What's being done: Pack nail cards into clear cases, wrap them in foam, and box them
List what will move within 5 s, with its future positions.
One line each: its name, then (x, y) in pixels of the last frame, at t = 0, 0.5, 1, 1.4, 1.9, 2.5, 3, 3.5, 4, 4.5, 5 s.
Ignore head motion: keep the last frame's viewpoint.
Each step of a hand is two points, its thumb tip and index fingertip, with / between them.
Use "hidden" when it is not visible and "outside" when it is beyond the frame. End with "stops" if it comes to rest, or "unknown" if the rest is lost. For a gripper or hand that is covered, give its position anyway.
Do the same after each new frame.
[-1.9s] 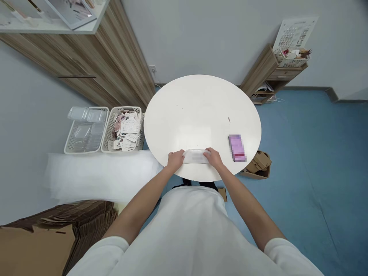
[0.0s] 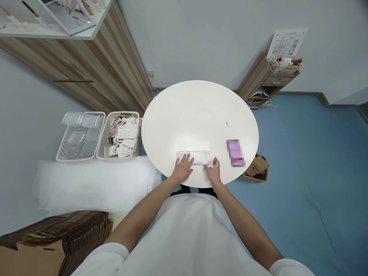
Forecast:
clear case wrapped in white foam: (194, 158) (198, 155) (202, 154) (201, 152) (197, 152) (197, 152) (201, 149) (201, 152) (200, 152) (200, 165) (199, 157)
left hand: (191, 169)/(194, 159) (197, 170)/(199, 159) (208, 168)/(205, 155) (209, 172)/(211, 160) (191, 167)/(183, 160) (193, 155)/(191, 156) (202, 162)/(204, 159) (201, 166)/(202, 155) (199, 164)/(204, 153) (197, 173)/(201, 166) (195, 156)/(192, 152)
right hand: (206, 165)/(215, 157) (211, 155)/(212, 156) (210, 151)/(209, 152) (211, 154)/(208, 152) (208, 159)/(204, 151) (206, 159)/(202, 151) (206, 158)/(201, 151) (203, 152)/(204, 152) (205, 164)/(200, 151) (204, 173)/(200, 165) (202, 153)/(202, 156)

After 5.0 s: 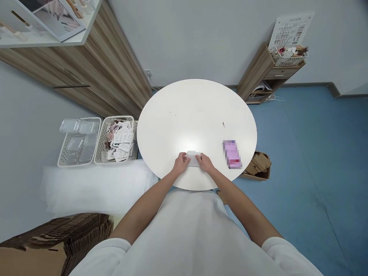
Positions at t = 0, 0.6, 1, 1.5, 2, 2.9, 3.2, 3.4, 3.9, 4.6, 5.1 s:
clear case wrapped in white foam: (194, 159) (195, 158) (194, 157) (188, 154) (152, 141) (148, 138) stops
left hand: (189, 159)/(188, 155) (192, 160)/(192, 155) (187, 161)/(183, 157) (183, 158)/(182, 156) (147, 148)/(146, 143) (146, 151)/(137, 142) (149, 158)/(140, 149) (155, 166)/(150, 157) (166, 194)/(161, 183) outside/(49, 273) (56, 275)/(59, 266)
right hand: (197, 156)/(197, 159) (201, 165)/(196, 160) (203, 163)/(204, 158) (194, 157)/(195, 154) (158, 146)/(157, 142) (160, 148)/(164, 139) (172, 157)/(175, 147) (184, 164)/(184, 157) (181, 173)/(178, 170) (66, 251)/(50, 250) (50, 248)/(51, 243)

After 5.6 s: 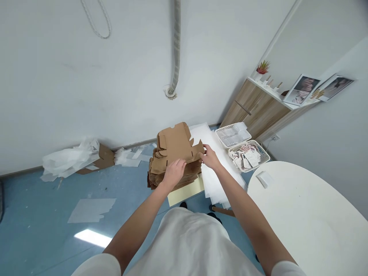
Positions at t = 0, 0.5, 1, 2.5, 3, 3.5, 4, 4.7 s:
brown cardboard mailer box: (177, 148) (221, 158) (307, 221) (306, 240) (300, 232) (295, 234) stops
left hand: (185, 164)/(186, 165) (205, 172)/(194, 156) (264, 202)/(262, 197) (282, 242)/(290, 244) (277, 226)/(280, 237) (276, 233)/(294, 231) (274, 237)/(295, 228) (261, 221)/(269, 200)
right hand: (200, 153)/(201, 146) (247, 162)/(247, 154) (360, 273)/(352, 257) outside/(329, 270) (317, 252)/(316, 243) (318, 266)/(307, 248) (314, 266)/(309, 251) (281, 255)/(303, 243)

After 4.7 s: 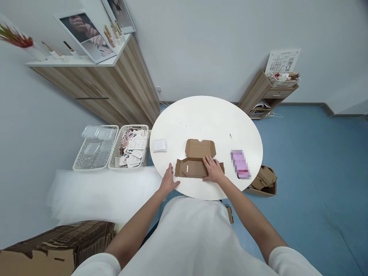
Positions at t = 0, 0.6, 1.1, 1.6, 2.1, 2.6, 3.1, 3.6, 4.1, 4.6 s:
left hand: (180, 181)/(170, 163) (183, 174)/(187, 163) (188, 167)/(183, 160) (187, 166)/(187, 167) (188, 167)/(186, 167) (193, 176)/(188, 157) (199, 176)/(199, 154) (202, 177)/(200, 155) (203, 177)/(200, 155) (203, 172)/(193, 154)
right hand: (203, 180)/(203, 158) (204, 180)/(202, 159) (204, 180)/(202, 160) (204, 185)/(201, 163) (205, 183)/(203, 161) (206, 177)/(203, 156) (213, 172)/(219, 155) (221, 167)/(221, 154) (215, 163)/(214, 154) (218, 164)/(218, 164)

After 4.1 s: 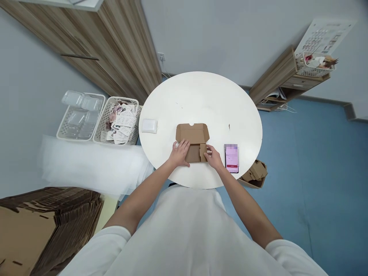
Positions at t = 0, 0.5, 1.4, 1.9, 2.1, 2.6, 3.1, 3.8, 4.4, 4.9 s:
clear case wrapped in white foam: (149, 126) (149, 126) (149, 126) (149, 126) (149, 126) (152, 128) (172, 143) (199, 154) stops
brown cardboard mailer box: (193, 144) (196, 143) (200, 145) stops
left hand: (190, 166)/(190, 143) (191, 162)/(183, 142) (188, 160)/(188, 154) (167, 152)/(160, 144) (147, 135)/(139, 130) (148, 131)/(148, 126) (167, 148)/(165, 141) (194, 159)/(195, 151) (186, 146)/(182, 139) (187, 137)/(187, 134)
right hand: (205, 154)/(206, 145) (208, 155)/(208, 155) (214, 159)/(212, 157) (207, 161)/(210, 150) (169, 146)/(171, 139) (156, 129)/(160, 126) (176, 148)/(181, 143) (206, 159)/(205, 155) (223, 146)/(222, 143) (215, 135)/(213, 135)

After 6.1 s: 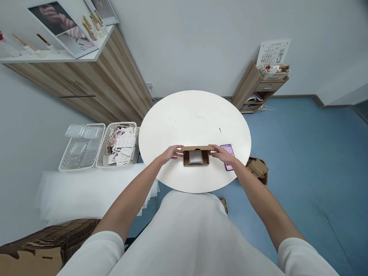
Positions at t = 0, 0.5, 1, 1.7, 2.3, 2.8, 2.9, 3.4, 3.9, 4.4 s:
left hand: (179, 148)/(184, 147) (188, 163)/(183, 157) (184, 166)/(184, 160) (186, 160)/(187, 155) (184, 158)/(185, 150) (185, 159)/(186, 151) (185, 158)/(186, 151) (184, 156)/(186, 159) (186, 160)/(185, 158) (190, 165)/(184, 162)
right hand: (214, 155)/(208, 146) (210, 162)/(211, 155) (208, 166)/(209, 162) (211, 157)/(210, 151) (210, 148)/(209, 153) (213, 154)/(208, 150) (213, 156)/(207, 151) (212, 154)/(209, 152) (211, 159)/(209, 155) (210, 164)/(210, 160)

